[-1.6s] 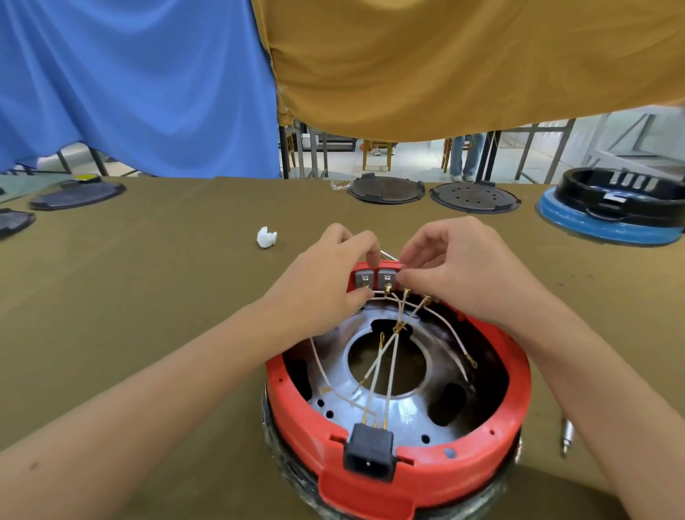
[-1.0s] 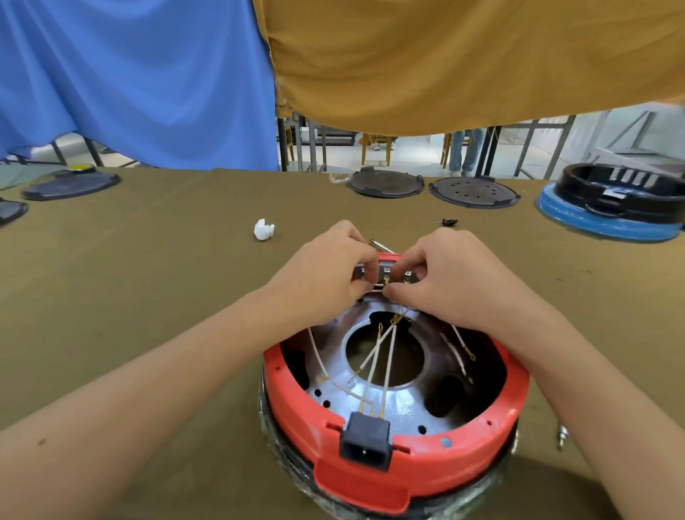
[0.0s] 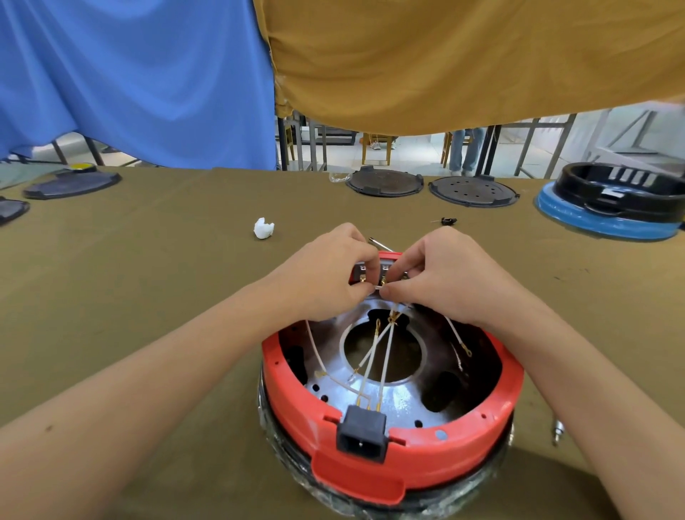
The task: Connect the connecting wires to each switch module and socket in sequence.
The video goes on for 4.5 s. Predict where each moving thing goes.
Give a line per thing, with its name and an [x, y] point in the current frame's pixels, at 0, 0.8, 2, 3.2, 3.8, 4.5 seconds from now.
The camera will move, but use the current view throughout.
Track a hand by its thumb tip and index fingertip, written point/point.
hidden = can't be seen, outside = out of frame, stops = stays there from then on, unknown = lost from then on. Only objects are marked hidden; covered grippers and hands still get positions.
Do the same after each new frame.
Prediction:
round red appliance housing: [390, 382] [390, 382] [391, 376] [389, 377] [389, 376] [382, 361]
white wire with brass terminals: [377, 288] [377, 286] [373, 284] [382, 287] [383, 287] [392, 291]
left hand: [375, 285]/[377, 284] [369, 279]/[373, 280] [368, 276]/[372, 245] [358, 268]/[373, 250] [360, 271]/[373, 248] [331, 260]/[348, 227]
right hand: [379, 288]/[386, 289] [382, 280]/[380, 284] [372, 279]/[383, 267] [387, 270]/[374, 259] [391, 264]/[375, 256] [444, 223]/[429, 218]

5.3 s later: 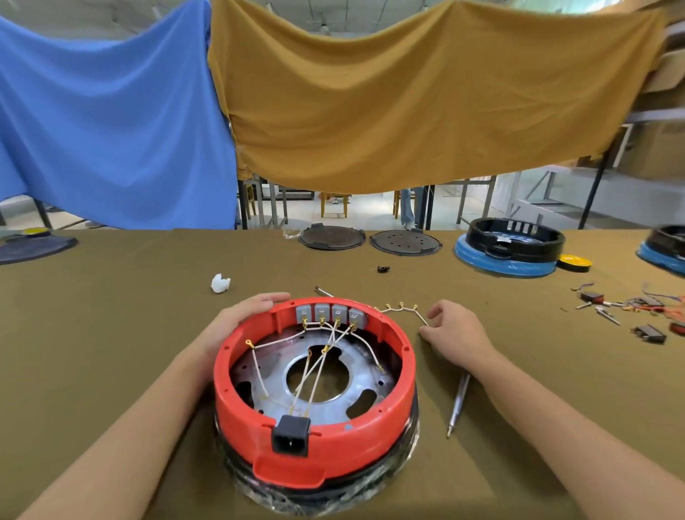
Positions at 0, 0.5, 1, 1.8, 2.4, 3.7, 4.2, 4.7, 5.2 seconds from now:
round red appliance housing: [316, 395] [318, 395] [320, 395] [318, 372] [318, 372] [318, 372] [318, 372] [318, 372] [332, 394]
white wire with brass terminals: [407, 310] [420, 286] [352, 245] [340, 248] [336, 252] [336, 272] [329, 279] [349, 287] [325, 287]
right hand: [421, 326]/[428, 316] [430, 287]/[430, 297] [353, 231]/[349, 218] [347, 255]/[340, 248] [348, 253]/[342, 255] [340, 272]/[342, 269] [313, 287]/[316, 277] [312, 281]/[312, 284] [317, 294]/[322, 294]

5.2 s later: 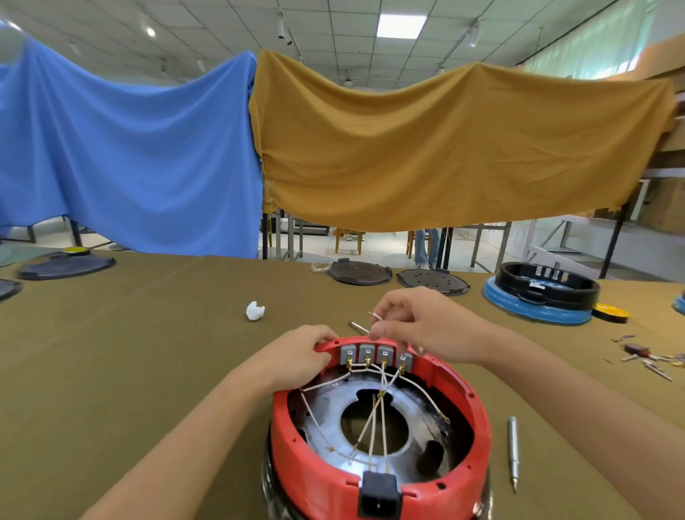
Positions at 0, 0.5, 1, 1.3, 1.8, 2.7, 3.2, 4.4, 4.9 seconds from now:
white wire with brass terminals: [381, 319] [417, 378] [400, 391] [398, 388] [401, 390] [392, 395] [387, 396] [383, 381] [384, 381]
left hand: [326, 352]/[343, 346] [325, 348]/[333, 350] [323, 347]/[333, 347] [325, 347]/[332, 347] [328, 347]/[332, 349] [339, 348]/[338, 348] [349, 354]/[337, 355] [354, 361]/[360, 336] [355, 360]/[351, 361]
right hand: [370, 326]/[374, 327] [370, 347]/[370, 349] [359, 358]/[350, 357] [355, 357]/[348, 360] [357, 356]/[350, 358] [350, 355]/[344, 358] [348, 353]/[346, 361] [373, 366]/[374, 362] [376, 363]/[372, 361]

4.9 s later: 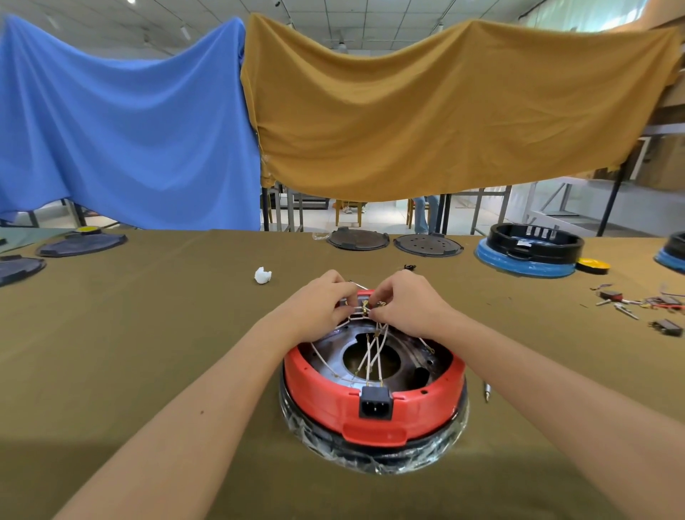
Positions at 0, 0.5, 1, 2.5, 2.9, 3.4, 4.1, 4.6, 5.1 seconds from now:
left hand: [354, 307]/[351, 309] [353, 305]/[355, 307] [355, 306]/[358, 307] [355, 307]/[357, 309] [356, 306]/[357, 309] [355, 307]/[357, 302] [366, 303]/[359, 292] [366, 303]/[360, 291] [368, 306]/[370, 305]
right hand: [372, 309]/[369, 308] [371, 312]/[367, 311] [370, 311]/[365, 307] [372, 311]/[363, 309] [373, 309]/[363, 306] [371, 307]/[366, 305] [368, 303]/[366, 301] [380, 305]/[376, 293] [388, 307]/[381, 292]

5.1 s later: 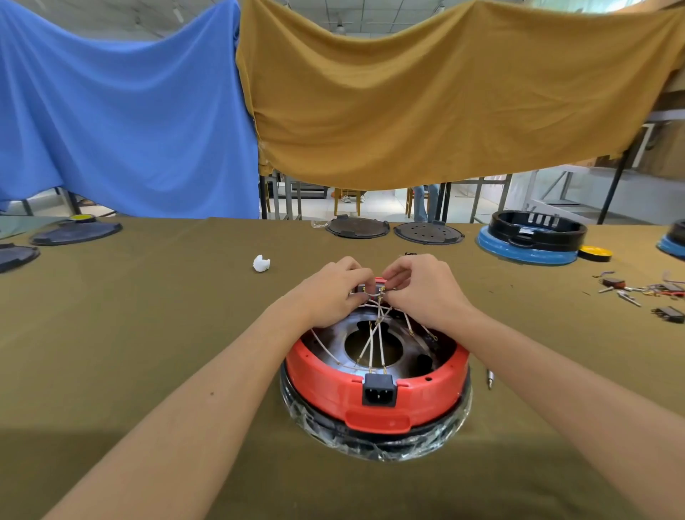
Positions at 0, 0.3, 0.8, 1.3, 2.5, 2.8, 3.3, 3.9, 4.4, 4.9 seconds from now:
left hand: [369, 294]/[371, 292] [371, 295]/[373, 293] [371, 295]/[372, 296] [370, 293]/[372, 296] [380, 293]/[383, 272] [370, 292]/[371, 275] [370, 292]/[371, 290] [376, 294]/[376, 293] stops
right hand: [389, 294]/[382, 279] [388, 296]/[383, 280] [387, 298]/[384, 282] [386, 298]/[385, 284] [394, 296]/[391, 276] [387, 298]/[387, 290] stops

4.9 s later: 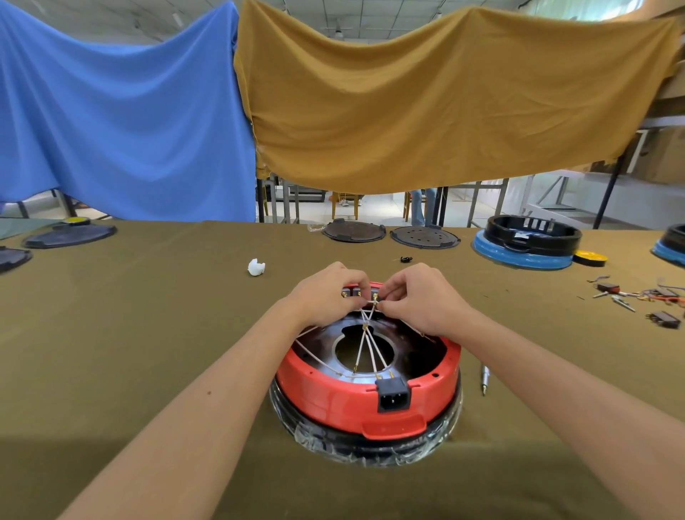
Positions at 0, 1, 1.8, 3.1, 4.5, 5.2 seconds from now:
white wire with brass terminals: [374, 302] [374, 303] [368, 303] [358, 302] [355, 302] [348, 303]
left hand: [369, 300]/[371, 299] [368, 300]/[370, 300] [368, 297]/[370, 295] [348, 302]/[349, 294] [344, 298]/[342, 300] [306, 296]/[330, 290]
right hand: [380, 304]/[378, 299] [379, 306]/[376, 301] [368, 297]/[377, 294] [359, 295]/[355, 290] [356, 295]/[352, 296] [366, 362]/[362, 367]

